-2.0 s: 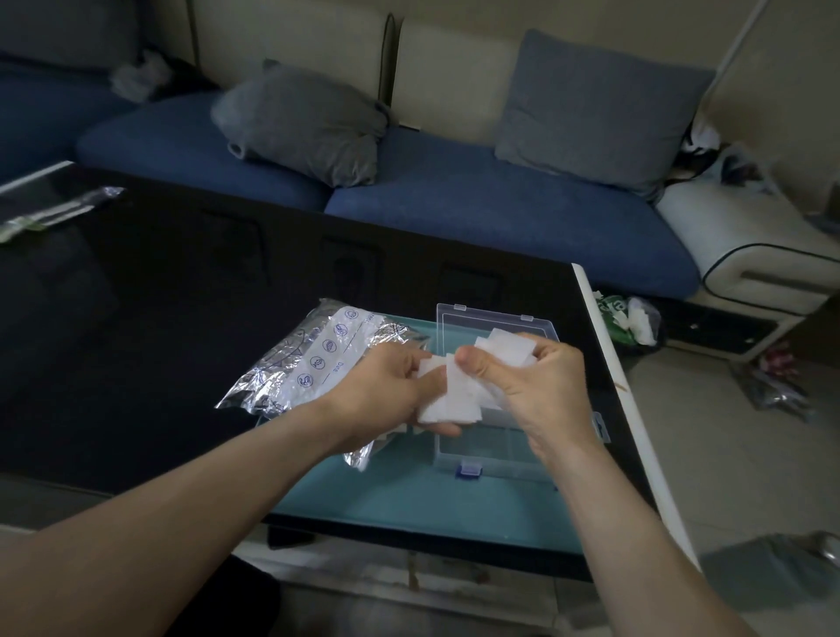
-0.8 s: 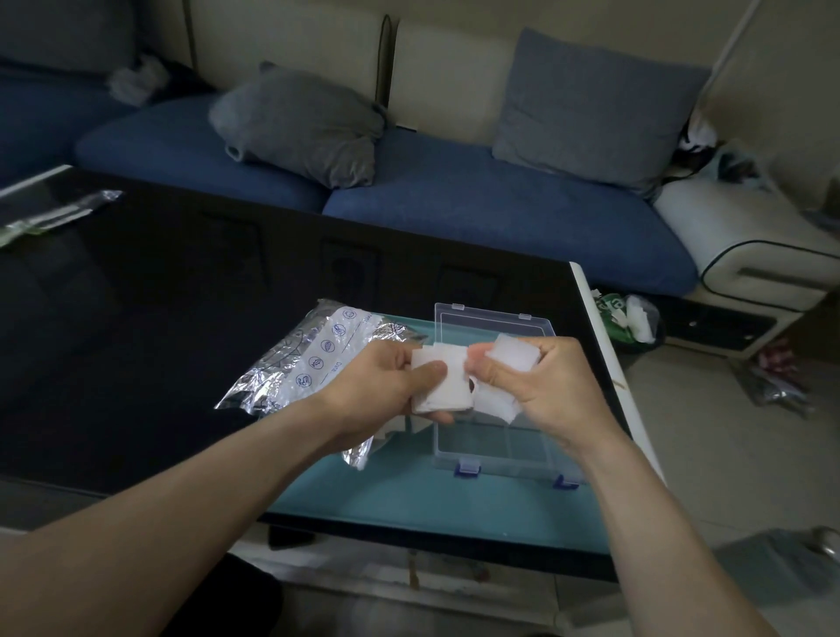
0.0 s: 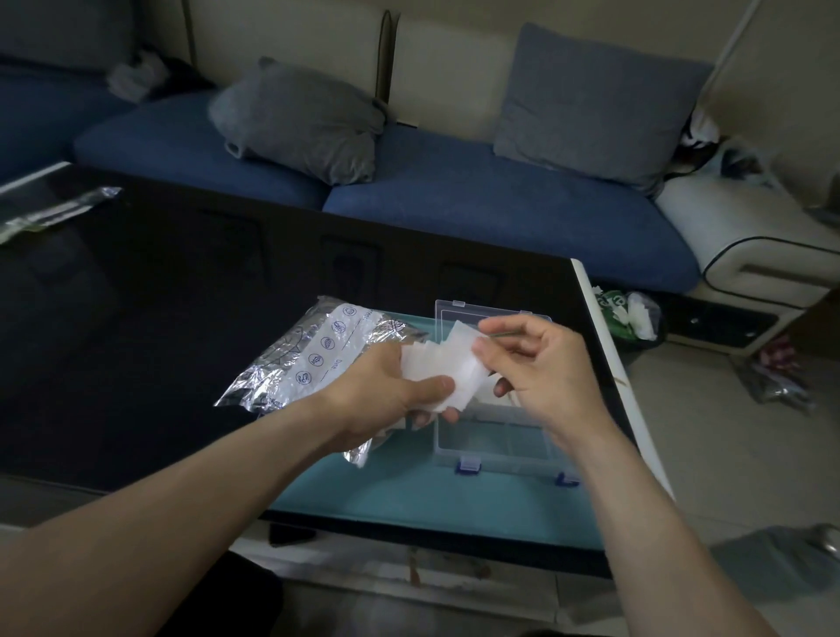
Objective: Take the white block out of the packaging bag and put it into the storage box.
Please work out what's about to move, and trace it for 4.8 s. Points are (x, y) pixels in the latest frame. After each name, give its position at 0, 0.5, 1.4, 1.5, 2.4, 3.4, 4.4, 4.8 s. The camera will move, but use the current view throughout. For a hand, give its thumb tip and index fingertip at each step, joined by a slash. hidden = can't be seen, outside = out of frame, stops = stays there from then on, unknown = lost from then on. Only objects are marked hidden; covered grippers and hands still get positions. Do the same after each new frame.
stack of white square pads: (444, 368) (442, 392) (444, 417) (438, 418) (476, 399) (559, 394) (569, 397) (569, 397)
silver foil packaging bag: (314, 360) (314, 360) (314, 360) (314, 360) (314, 360) (314, 360) (332, 362) (326, 361)
left hand: (450, 382)/(449, 383) (480, 355)/(503, 380) (485, 397)/(494, 386) (483, 397)/(490, 384) (492, 461)/(494, 396) (470, 424)/(471, 402) (355, 385)/(383, 358) (349, 377)/(374, 340)
right hand: (474, 346)/(479, 334) (462, 363)/(451, 335) (419, 452)/(419, 362) (413, 456)/(416, 356) (489, 397)/(485, 384) (564, 383)/(559, 378) (397, 423)/(399, 376) (433, 377)/(412, 364)

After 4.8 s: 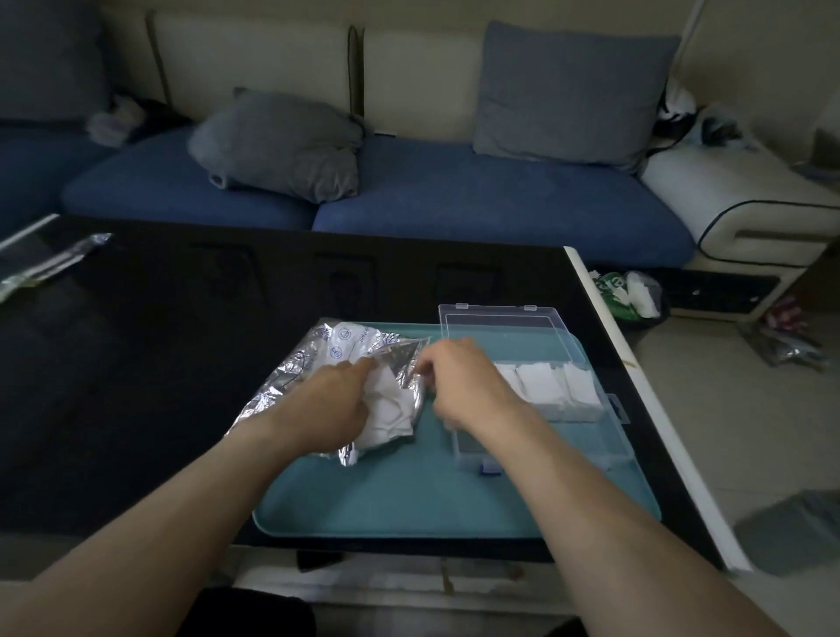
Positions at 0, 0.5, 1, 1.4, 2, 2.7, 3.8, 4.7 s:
silver foil packaging bag: (331, 381) (328, 386) (321, 385) (317, 384) (311, 386) stops
loose bunch of white square pads: (387, 405) (383, 420) (396, 402) (399, 400) (380, 403) (454, 373) (455, 380) (459, 370)
left hand: (356, 394)/(377, 353) (361, 394)/(382, 350) (356, 385)/(370, 340) (374, 394)/(384, 357) (363, 391)/(377, 354) (430, 373)/(412, 323) (448, 368)/(443, 366) (418, 352)/(417, 346)
right hand: (440, 384)/(417, 373) (371, 423)/(387, 393) (398, 378)/(413, 368) (399, 416)/(400, 385) (378, 417)/(383, 395) (453, 372)/(457, 377) (446, 394)/(454, 380) (469, 368)/(445, 358)

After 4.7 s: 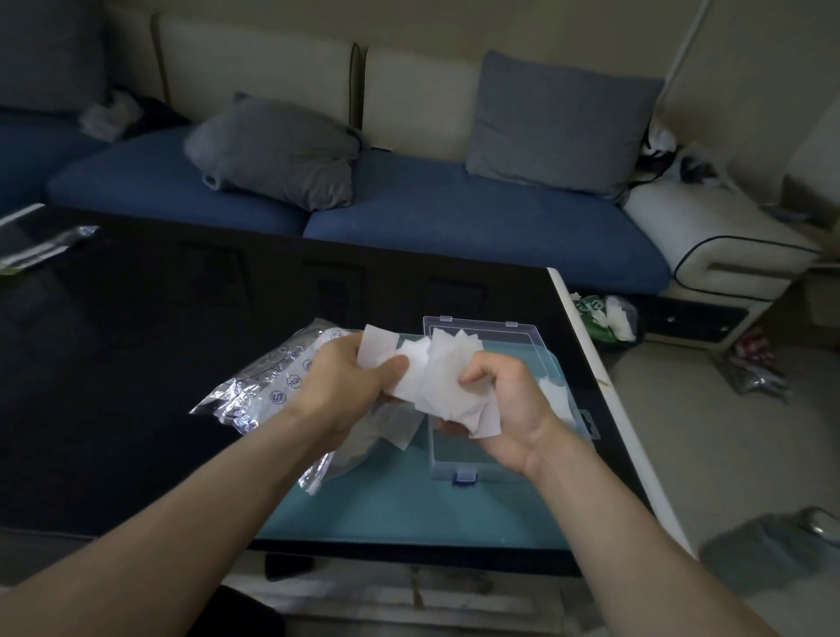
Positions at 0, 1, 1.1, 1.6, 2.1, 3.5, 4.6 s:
loose bunch of white square pads: (440, 378) (437, 381) (441, 378) (466, 356) (441, 371) (424, 386) (426, 374)
left hand: (401, 359)/(401, 353) (427, 351)/(446, 403) (425, 349)/(439, 399) (421, 357)/(431, 389) (428, 345)/(457, 391) (419, 362)/(425, 372) (412, 373)/(416, 372)
right hand: (449, 377)/(427, 366) (435, 362)/(444, 388) (445, 356)/(447, 377) (488, 337)/(478, 346) (457, 345)/(449, 349) (426, 398)/(436, 362) (446, 362)/(460, 347)

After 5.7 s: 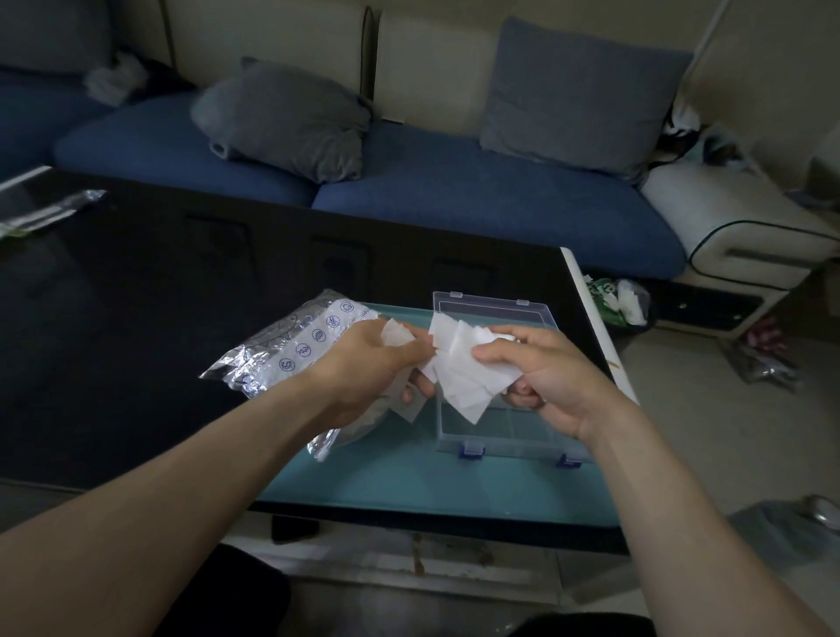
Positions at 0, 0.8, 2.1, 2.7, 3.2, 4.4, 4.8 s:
loose bunch of white square pads: (454, 364) (463, 363) (450, 366) (458, 362) (454, 374) (449, 350) (457, 342)
left hand: (431, 345)/(434, 349) (431, 330)/(426, 365) (447, 337)/(467, 355) (436, 353)/(441, 350) (446, 350)/(441, 361) (441, 345)/(422, 342) (435, 328)/(425, 344)
right hand: (475, 355)/(472, 347) (467, 343)/(467, 348) (468, 341)/(466, 350) (471, 346)/(472, 344) (464, 371)/(463, 351) (447, 348)/(462, 341) (479, 325)/(481, 326)

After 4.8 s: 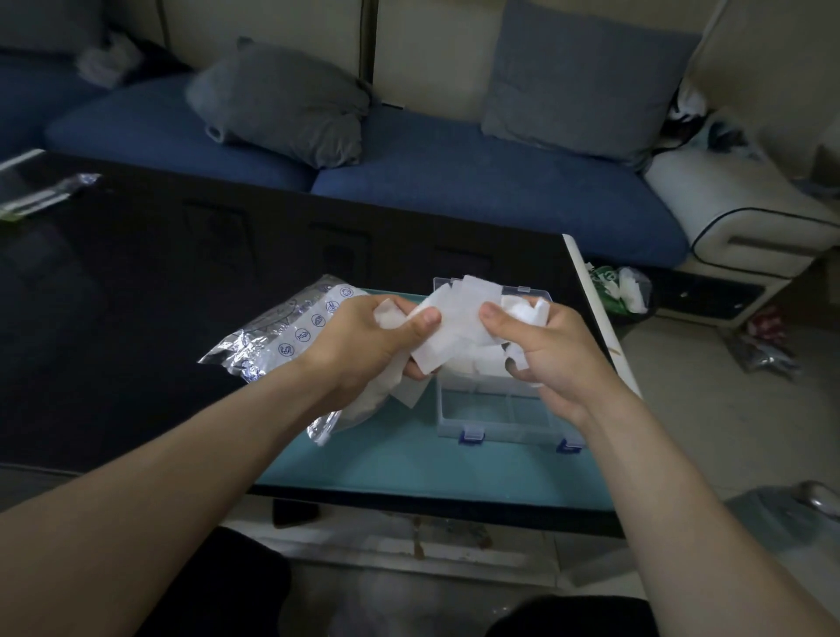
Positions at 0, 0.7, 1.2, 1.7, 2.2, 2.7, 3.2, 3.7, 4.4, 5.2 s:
loose bunch of white square pads: (458, 326) (468, 327) (462, 341) (442, 368) (440, 364) (432, 387) (432, 377) (431, 392) (442, 363) (415, 366)
left hand: (436, 311)/(426, 328) (439, 311)/(442, 322) (445, 305)/(468, 342) (449, 328)/(465, 370) (434, 307)/(465, 372) (432, 320)/(455, 413) (427, 316)/(456, 387) (440, 325)/(461, 396) (416, 311)/(445, 374) (398, 296)/(428, 353)
right hand: (480, 309)/(483, 309) (477, 322)/(488, 307) (484, 327)/(476, 325) (442, 362)/(468, 357) (438, 339)/(451, 342) (430, 381)/(447, 375) (439, 357)/(451, 351) (436, 379)/(432, 369) (451, 359)/(460, 346) (403, 375)/(442, 374)

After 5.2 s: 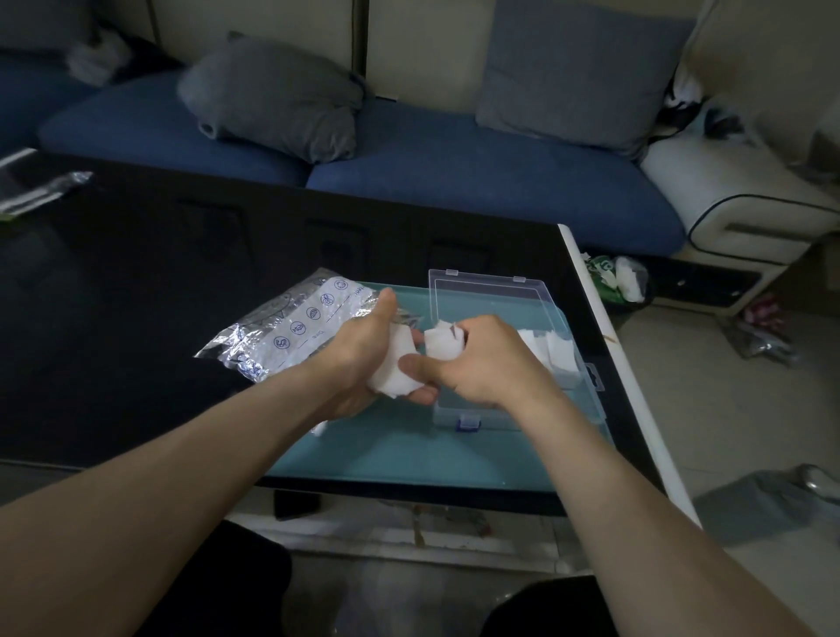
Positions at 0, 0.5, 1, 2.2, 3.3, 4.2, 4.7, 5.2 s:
loose bunch of white square pads: (409, 356) (409, 350) (410, 331) (429, 320) (432, 319) (416, 316) (398, 346) (405, 340)
left hand: (391, 287)/(422, 344) (379, 276)/(400, 310) (406, 262)/(419, 273) (420, 305)/(413, 311) (425, 299)/(427, 316) (396, 268)/(436, 303) (427, 309)/(429, 315) (447, 320)/(451, 317)
right hand: (397, 365)/(436, 363) (397, 355)/(427, 363) (391, 333)/(400, 329) (446, 321)/(451, 322) (449, 314)/(457, 315) (436, 309)/(432, 316) (438, 304)/(438, 307) (441, 321)/(451, 252)

